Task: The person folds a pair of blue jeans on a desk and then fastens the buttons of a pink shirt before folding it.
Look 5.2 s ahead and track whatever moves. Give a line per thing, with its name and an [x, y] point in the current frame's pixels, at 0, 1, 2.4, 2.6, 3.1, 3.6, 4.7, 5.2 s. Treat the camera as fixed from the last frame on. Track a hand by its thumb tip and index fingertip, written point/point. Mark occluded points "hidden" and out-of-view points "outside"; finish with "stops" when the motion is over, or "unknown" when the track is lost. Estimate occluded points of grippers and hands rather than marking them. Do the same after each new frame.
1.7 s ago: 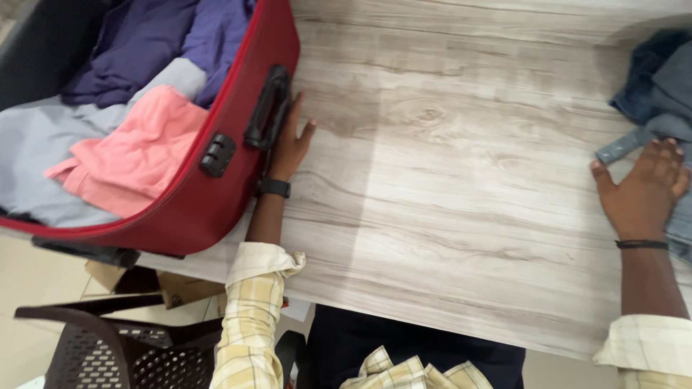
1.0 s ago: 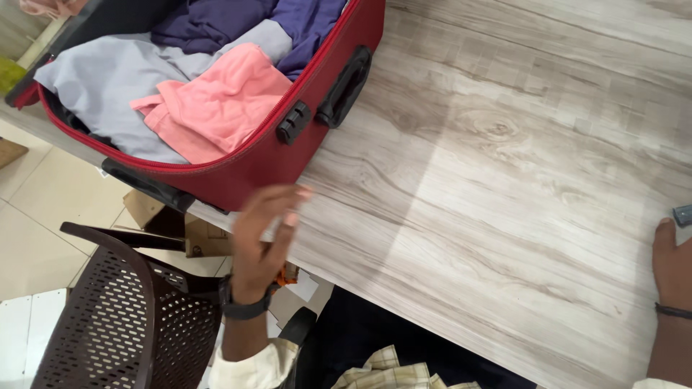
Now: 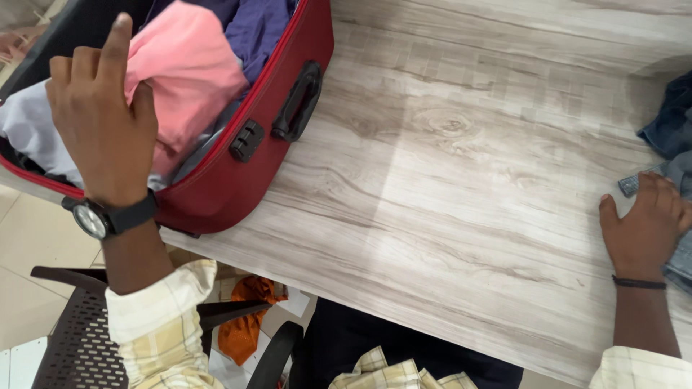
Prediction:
pink buttoned baby shirt: [184, 84] [482, 216] [480, 194] [484, 184] [489, 192] [488, 213] [466, 219] [479, 180]
left hand: [147, 96]/[129, 38] [465, 246]/[478, 219] [466, 159]/[476, 127] [468, 156]/[471, 118] [471, 243]/[482, 226] [493, 292]/[507, 249] [452, 192]/[459, 174] [427, 173]/[432, 146]
right hand: [613, 207]/[642, 191] [533, 207]/[532, 194] [540, 186]/[538, 175] [524, 181]/[541, 148] [520, 185]/[530, 172] [488, 202]/[489, 173] [491, 208]/[486, 190] [525, 185]/[539, 185]

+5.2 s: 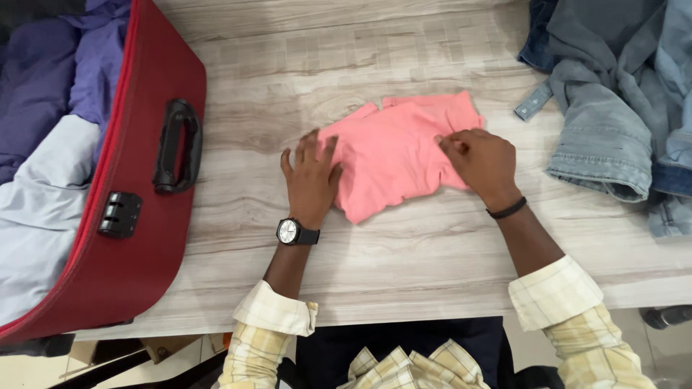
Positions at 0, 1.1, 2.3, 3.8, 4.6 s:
pink buttoned baby shirt: [395, 153] [405, 159] [419, 192] [406, 144] [404, 161]
left hand: [342, 165]/[335, 137] [332, 153]/[330, 150] [380, 218]/[394, 174] [360, 172]/[365, 142] [326, 250]/[325, 219]
right hand: [437, 143]/[450, 138] [473, 130]/[474, 113] [494, 186]/[468, 196] [463, 129]/[470, 106] [441, 192]/[441, 158]

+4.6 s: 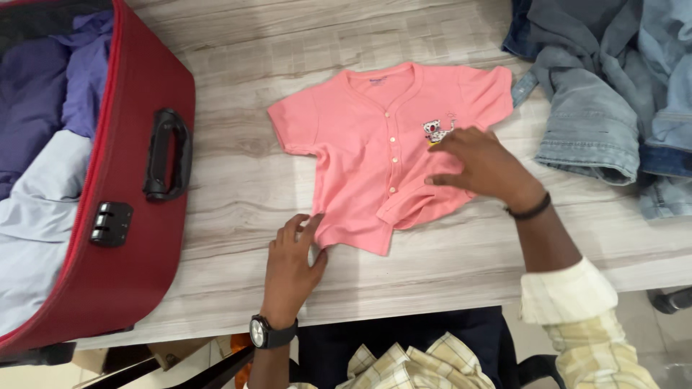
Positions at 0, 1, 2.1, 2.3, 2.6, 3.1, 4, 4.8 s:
pink buttoned baby shirt: [391, 157] [398, 167] [399, 169] [397, 170] [396, 169] [398, 180] [399, 179] [392, 178]
left hand: [319, 249]/[316, 218] [324, 236]/[326, 218] [322, 243]/[326, 222] [335, 240]/[336, 219] [325, 243]/[326, 221] [310, 270]/[321, 252] [398, 172]/[399, 147] [384, 163]/[370, 128]
right hand: [430, 185]/[428, 152] [448, 243]/[430, 219] [451, 258]/[451, 252] [425, 250]/[424, 240] [379, 258]/[377, 238] [428, 267]/[418, 255] [436, 168]/[432, 147] [384, 163]/[379, 128]

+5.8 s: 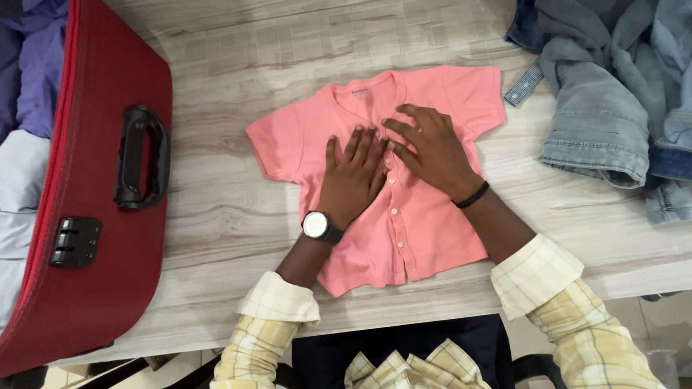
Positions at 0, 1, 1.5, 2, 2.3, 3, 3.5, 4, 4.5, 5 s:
left hand: [384, 169]/[380, 134] [372, 159]/[372, 145] [374, 156]/[371, 146] [376, 164]/[374, 152] [381, 162]/[382, 155] [375, 161]/[381, 150] [376, 159]/[374, 145] [376, 162]/[381, 153] [368, 158]/[371, 146] [368, 157]/[372, 140]
right hand: [392, 148]/[390, 126] [381, 156]/[384, 149] [386, 150]/[384, 141] [384, 158]/[386, 154] [397, 148]/[394, 149] [395, 148]/[392, 150] [393, 147]/[389, 147] [397, 151]/[392, 155] [409, 134]/[404, 135] [428, 113]/[423, 118]

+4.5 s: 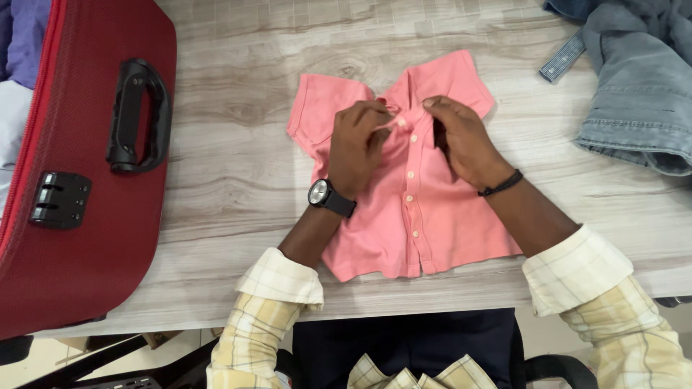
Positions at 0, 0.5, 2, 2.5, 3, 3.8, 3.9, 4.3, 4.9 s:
pink buttoned baby shirt: [409, 171] [408, 161] [409, 161] [409, 160] [410, 154] [405, 151] stops
left hand: [383, 133]/[387, 119] [383, 132]/[388, 113] [384, 142]/[391, 127] [390, 145]/[389, 135] [391, 147]/[392, 126] [394, 152]/[381, 104] [392, 152]/[381, 104] [382, 139]/[377, 110] [397, 145]/[390, 143]
right hand: [429, 109]/[423, 111] [451, 85]/[445, 91] [397, 146]/[417, 135] [409, 136]/[412, 129] [422, 115]/[428, 110] [397, 145]/[401, 124] [402, 142]/[408, 130] [408, 140]/[406, 126] [406, 131]/[407, 117]

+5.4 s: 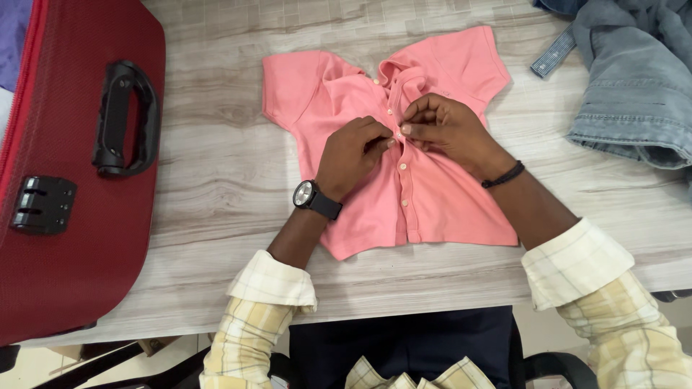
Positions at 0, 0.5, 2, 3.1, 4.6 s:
pink buttoned baby shirt: [398, 148] [401, 142] [391, 122] stops
right hand: [409, 130]/[409, 118] [427, 109]/[437, 100] [395, 156]/[398, 140] [401, 145]/[406, 137] [412, 131]/[411, 130]

